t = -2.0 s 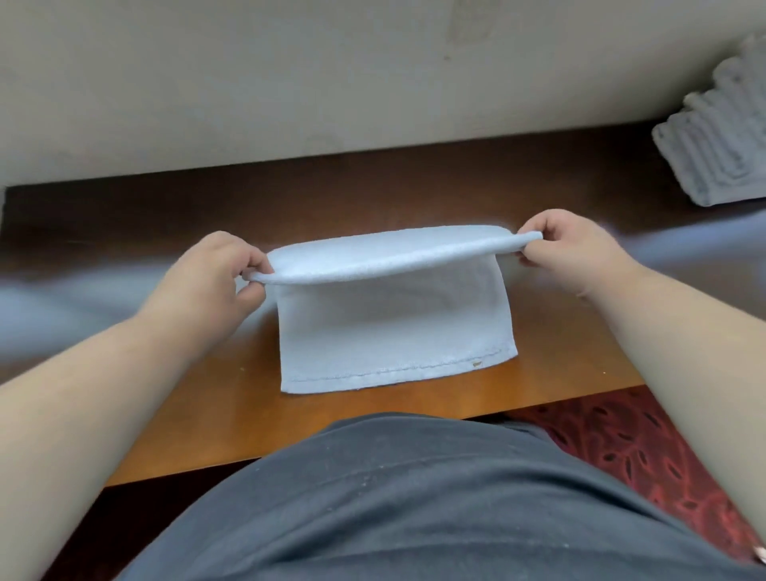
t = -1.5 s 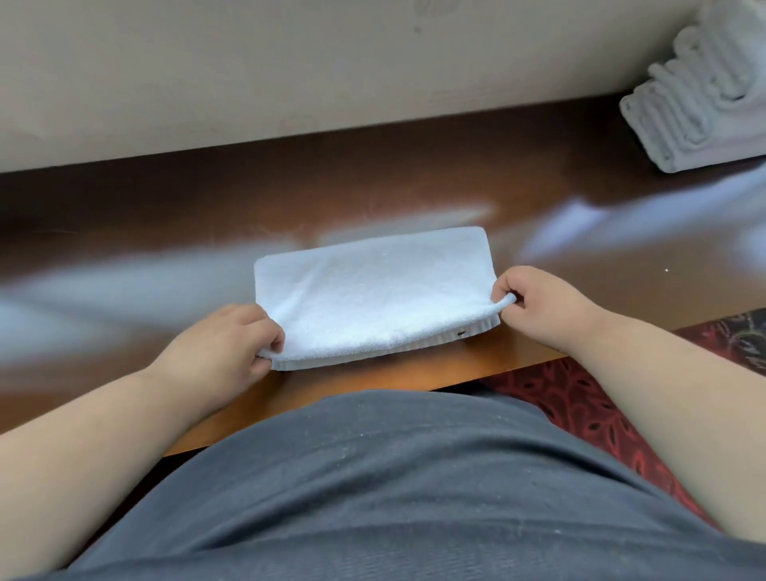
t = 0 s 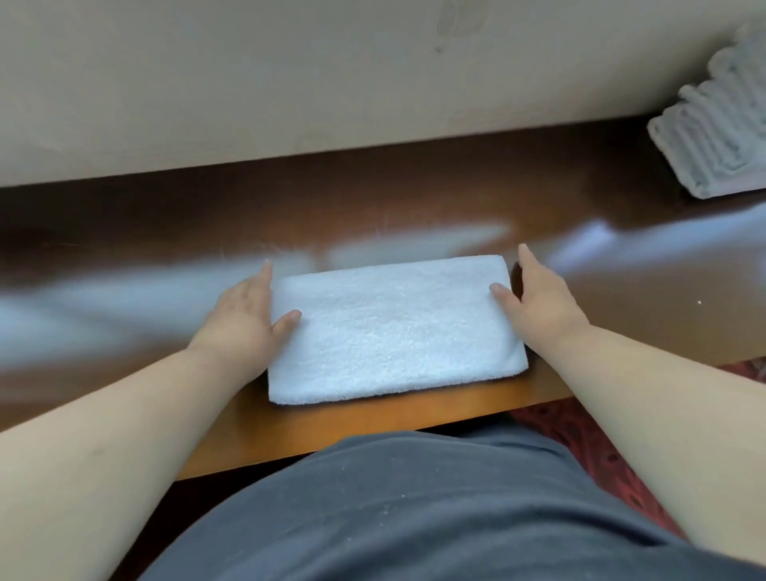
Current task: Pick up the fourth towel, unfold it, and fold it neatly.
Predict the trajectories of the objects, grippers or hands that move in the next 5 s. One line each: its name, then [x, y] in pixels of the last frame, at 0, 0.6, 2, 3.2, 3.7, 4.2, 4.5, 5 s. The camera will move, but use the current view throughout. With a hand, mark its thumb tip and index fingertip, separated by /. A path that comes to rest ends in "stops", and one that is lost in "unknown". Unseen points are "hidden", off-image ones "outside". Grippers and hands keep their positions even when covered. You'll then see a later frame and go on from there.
white towel with stitched hem: [395, 328] [394, 330] [492, 304] [665, 246] outside outside outside outside
left hand: [296, 308]/[264, 265] [283, 304]/[275, 305] [399, 302]/[368, 291] [665, 178]/[638, 180] outside outside outside outside/[753, 31]
right hand: [496, 284]/[524, 247] [485, 286]/[495, 282] [631, 307]/[625, 284] outside outside outside outside outside

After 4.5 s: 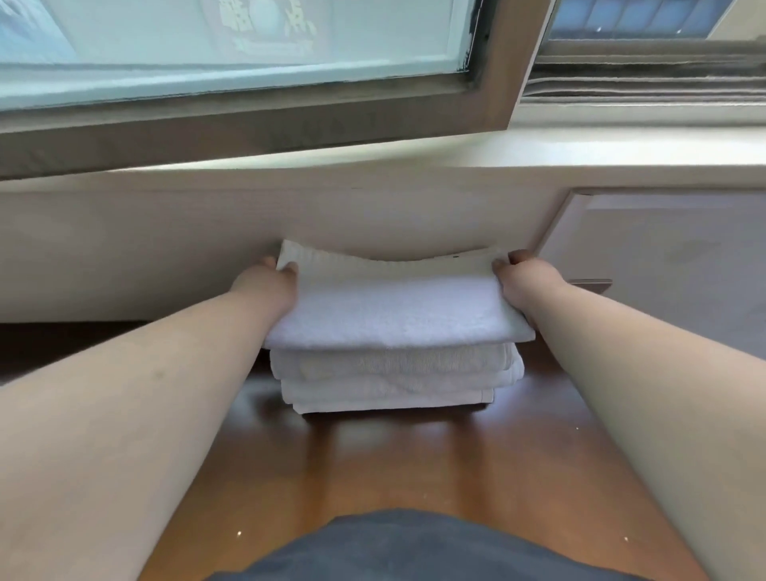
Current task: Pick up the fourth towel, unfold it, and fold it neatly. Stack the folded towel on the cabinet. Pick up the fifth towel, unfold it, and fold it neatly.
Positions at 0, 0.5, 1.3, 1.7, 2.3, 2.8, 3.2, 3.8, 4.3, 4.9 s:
white towel with stitched hem: [397, 302] [391, 309] [385, 321] stops
left hand: [287, 259]/[266, 262] [295, 296]/[272, 290] [384, 340]/[389, 305] [343, 341]/[331, 299] outside unknown
right hand: [497, 259]/[502, 265] [477, 290]/[505, 280] [405, 306]/[414, 275] [420, 323]/[434, 284] [158, 368]/[176, 321] unknown

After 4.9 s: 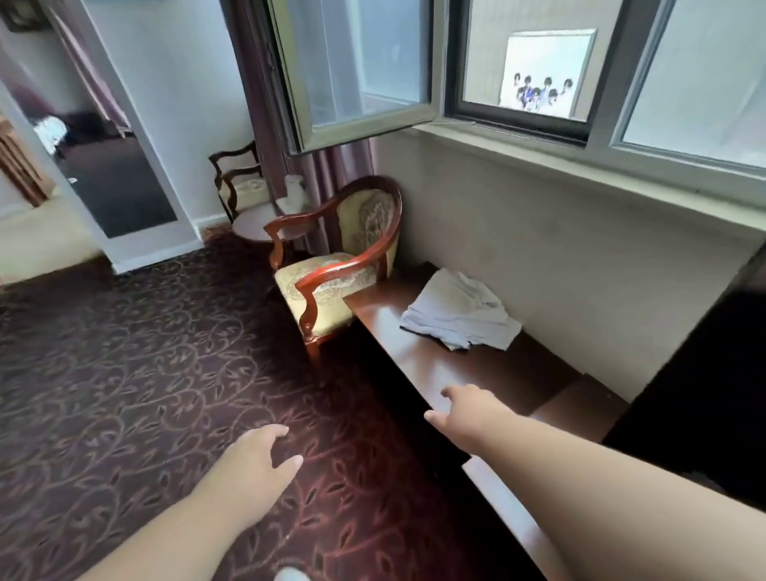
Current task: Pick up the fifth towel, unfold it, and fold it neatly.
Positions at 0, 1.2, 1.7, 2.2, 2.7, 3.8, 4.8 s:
white towel with frayed edges: [461, 308] [461, 308] [461, 298] [449, 273] [492, 290] hidden hidden
left hand: [299, 455]/[287, 425] [412, 291]/[409, 292] [433, 291]/[434, 299] [440, 253]/[441, 262] [517, 216]/[518, 229] unknown
right hand: [426, 410]/[445, 390] [438, 301]/[452, 303] [426, 302]/[438, 294] [446, 262]/[439, 256] [526, 281]/[525, 288] unknown

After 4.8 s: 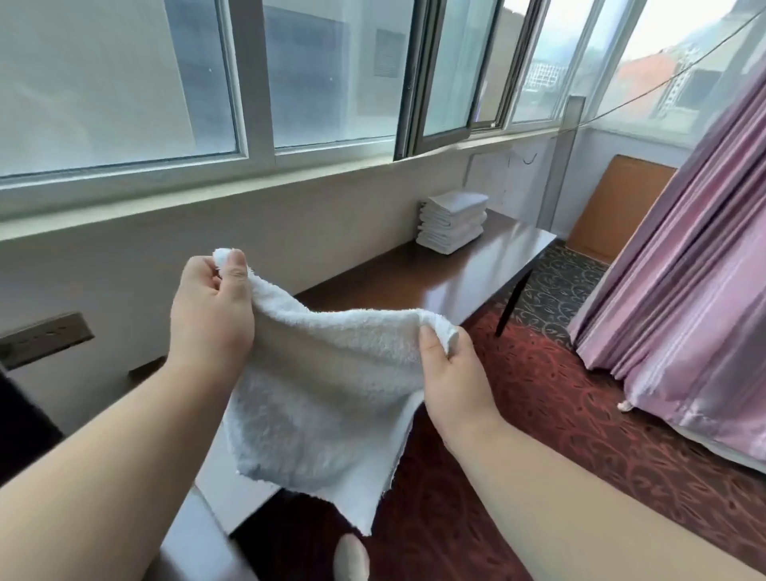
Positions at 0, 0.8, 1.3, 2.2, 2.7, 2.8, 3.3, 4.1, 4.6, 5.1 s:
white towel with frayed edges: [326, 401] [378, 295] [383, 307] [374, 307] stops
left hand: [230, 252]/[235, 284] [348, 243]/[347, 251] [377, 285]/[374, 286] [363, 298]/[342, 292] [354, 291]/[328, 285] [353, 291]/[325, 285] [396, 334]/[374, 330] [389, 349]/[381, 348] stops
right hand: [424, 328]/[429, 349] [409, 269]/[408, 274] [438, 289]/[441, 292] [383, 286]/[373, 276] [363, 278]/[359, 268] [361, 280]/[357, 269] [397, 305]/[387, 300] [441, 301]/[440, 302] [445, 300]/[443, 302] [447, 298]/[444, 298]

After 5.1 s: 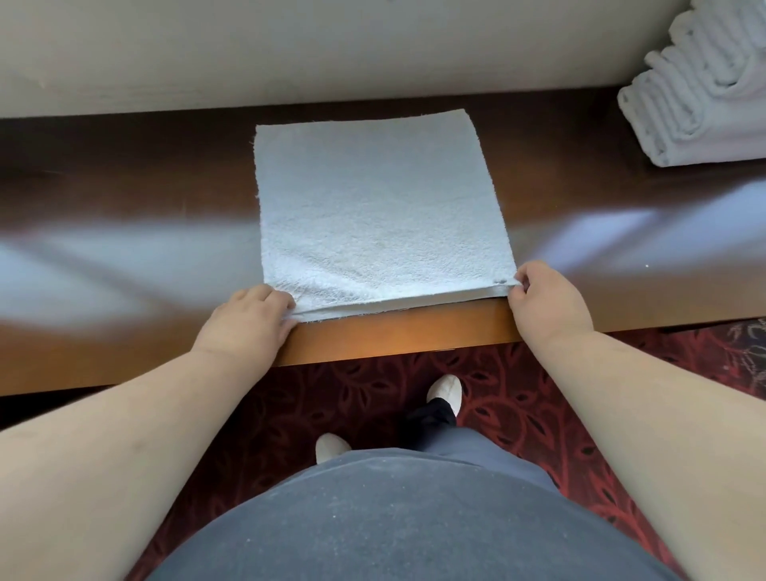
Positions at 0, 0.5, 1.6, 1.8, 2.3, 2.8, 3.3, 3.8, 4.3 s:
white towel with frayed edges: [378, 216] [384, 213] [387, 231] [386, 236] [385, 248] [385, 248] [385, 248] [364, 224] [369, 208]
left hand: [295, 315]/[288, 303] [288, 315]/[287, 316] [282, 330]/[290, 321] [282, 334]/[292, 329] [367, 306]/[352, 244] [330, 228]/[317, 194] [301, 171]/[311, 145] [496, 312]/[491, 293] [449, 271]/[441, 256]
right hand: [522, 284]/[519, 280] [521, 289]/[519, 289] [528, 307]/[524, 307] [524, 310]/[520, 310] [477, 285]/[469, 234] [463, 203]/[473, 171] [474, 146]/[503, 141] [478, 145]/[485, 155] [470, 109]/[465, 115]

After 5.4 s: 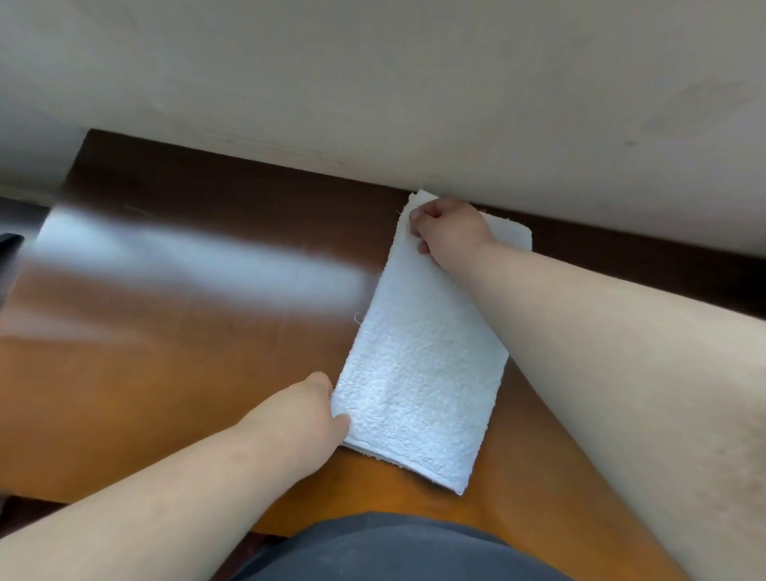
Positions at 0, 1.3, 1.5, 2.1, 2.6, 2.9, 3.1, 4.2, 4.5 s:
white towel with frayed edges: [429, 341] [447, 337] [447, 337] [466, 343] [472, 354] [468, 363] [461, 358] outside outside
left hand: [345, 407]/[328, 403] [488, 285]/[514, 237] [463, 393]/[463, 336] [359, 329]/[406, 295] [358, 404]/[344, 386] [337, 386]/[317, 407] [340, 356]/[319, 373] outside outside
right hand: [416, 209]/[412, 223] [460, 446]/[446, 399] [539, 251]/[538, 219] [567, 329]/[576, 340] [563, 363]/[586, 350] [561, 337]/[578, 343] [549, 319]/[556, 331] outside outside

